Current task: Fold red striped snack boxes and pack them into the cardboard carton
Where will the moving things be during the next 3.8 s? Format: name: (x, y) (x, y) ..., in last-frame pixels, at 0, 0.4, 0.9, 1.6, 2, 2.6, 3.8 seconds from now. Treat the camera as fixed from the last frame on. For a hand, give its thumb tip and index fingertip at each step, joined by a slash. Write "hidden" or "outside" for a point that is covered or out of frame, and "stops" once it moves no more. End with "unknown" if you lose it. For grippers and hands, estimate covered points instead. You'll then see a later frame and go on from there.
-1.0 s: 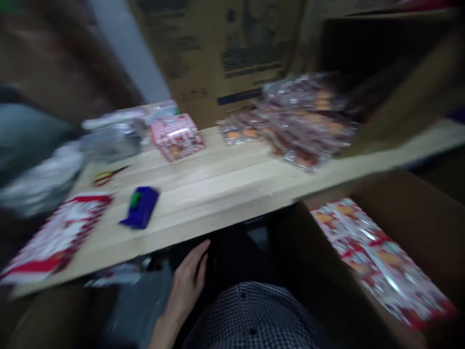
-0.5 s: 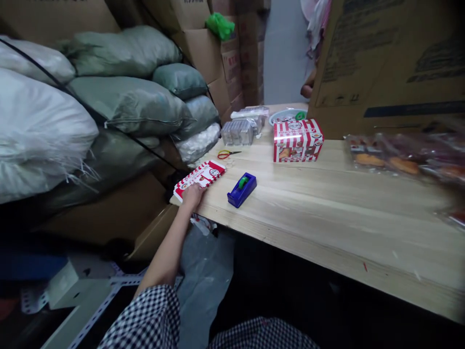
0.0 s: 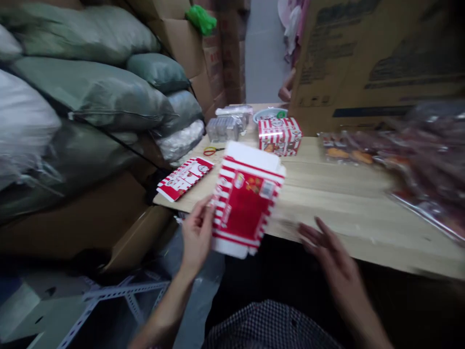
red striped snack box: (246, 201) (304, 240) (314, 255) (299, 271) (302, 279) (296, 280) (296, 285)
left hand: (213, 207)/(213, 197) (290, 256)/(274, 226) (296, 261)/(291, 250) (271, 236)/(265, 221) (273, 245)/(269, 233) (272, 238)/(272, 242) (276, 243)/(284, 239)
right hand: (311, 243)/(312, 220) (313, 239)/(319, 225) (329, 248)/(319, 235) (311, 259)/(300, 244) (316, 264)/(314, 242) (309, 249)/(308, 252) (305, 249)/(301, 245)

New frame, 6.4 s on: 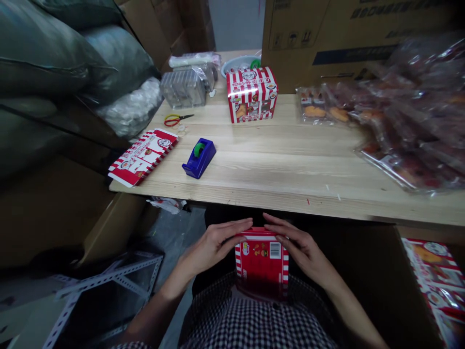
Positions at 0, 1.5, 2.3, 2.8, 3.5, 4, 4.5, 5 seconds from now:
red striped snack box: (262, 262) (272, 242) (255, 230) (263, 242) (261, 192) (269, 181) (253, 172) (259, 165)
clear plastic snack packet: (315, 106) (315, 106) (315, 106) (315, 106) (315, 106) (315, 106) (324, 105) (287, 137)
right hand: (279, 239)/(266, 228) (301, 217)/(299, 208) (274, 246)/(264, 236) (282, 218)/(273, 212) (292, 179)/(294, 167) (322, 146)/(320, 139) (298, 115)/(302, 111) unknown

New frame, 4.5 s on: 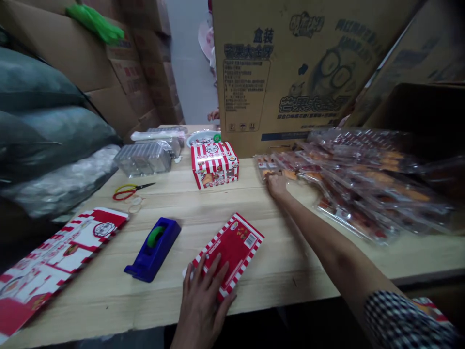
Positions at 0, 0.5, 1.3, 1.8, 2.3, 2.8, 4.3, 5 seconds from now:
red striped snack box: (227, 256) (233, 250) (223, 257) (247, 288) (256, 299) (254, 295) outside outside
clear plastic snack packet: (278, 169) (255, 202) outside outside outside (177, 346) hidden outside
left hand: (223, 292)/(229, 267) (223, 277)/(223, 252) outside outside/(130, 335) outside/(135, 324) outside/(150, 324) outside outside

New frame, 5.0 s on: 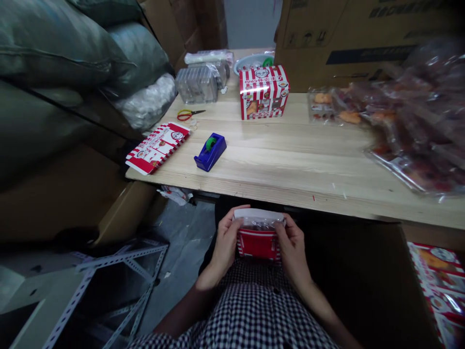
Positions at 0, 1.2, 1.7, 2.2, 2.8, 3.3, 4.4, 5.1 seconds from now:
red striped snack box: (259, 237) (260, 231) (258, 244) (259, 249) (257, 250) (259, 244) (259, 249) (256, 247)
left hand: (244, 218)/(248, 207) (247, 217)/(249, 213) (246, 212)/(252, 203) (243, 221)/(251, 217) (246, 218)/(252, 215) (251, 212)/(258, 209) (246, 230)/(256, 216) (246, 227)/(253, 217)
right hand: (276, 220)/(272, 219) (281, 216)/(274, 210) (281, 215)/(277, 209) (284, 223)/(274, 221) (274, 223)/(265, 219) (274, 215)/(267, 209) (279, 233)/(266, 218) (279, 227)/(270, 214)

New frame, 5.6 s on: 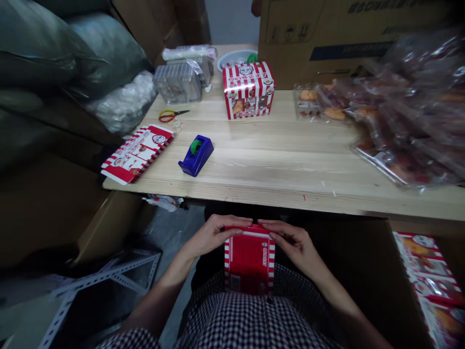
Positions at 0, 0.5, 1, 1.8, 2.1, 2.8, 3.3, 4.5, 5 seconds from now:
red striped snack box: (249, 260) (252, 261) (259, 244) (252, 245) (253, 226) (250, 225) (290, 234) hidden hidden
left hand: (242, 231)/(253, 224) (242, 234)/(244, 227) (192, 162)/(184, 163) (183, 172)/(182, 175) (195, 187)/(197, 187) (247, 217)/(234, 199) (264, 254)/(288, 249) (261, 209)/(268, 195) (151, 157)/(141, 153)
right hand: (271, 234)/(262, 228) (265, 234)/(255, 228) (277, 225)/(270, 215) (272, 228)/(265, 218) (269, 231)/(260, 220) (261, 231)/(246, 218) (370, 263)/(333, 230) unknown

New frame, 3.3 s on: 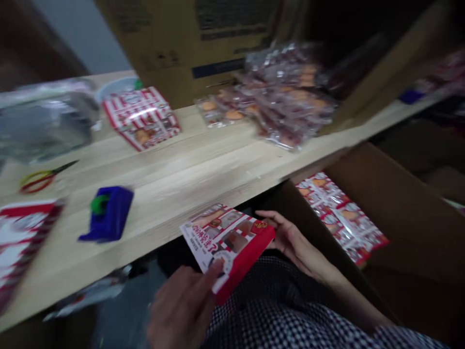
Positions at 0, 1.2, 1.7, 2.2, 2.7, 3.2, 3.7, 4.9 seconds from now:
red striped snack box: (20, 242) (20, 242) (14, 254) (138, 225) (229, 227) (229, 242) (227, 255) (227, 266)
left hand: (213, 281)/(224, 264) (201, 234)/(199, 217) (22, 257)/outside (2, 335)/outside (220, 257)/(204, 236) (199, 250)/(198, 235) (189, 249)/(173, 237) (183, 252)/(190, 255)

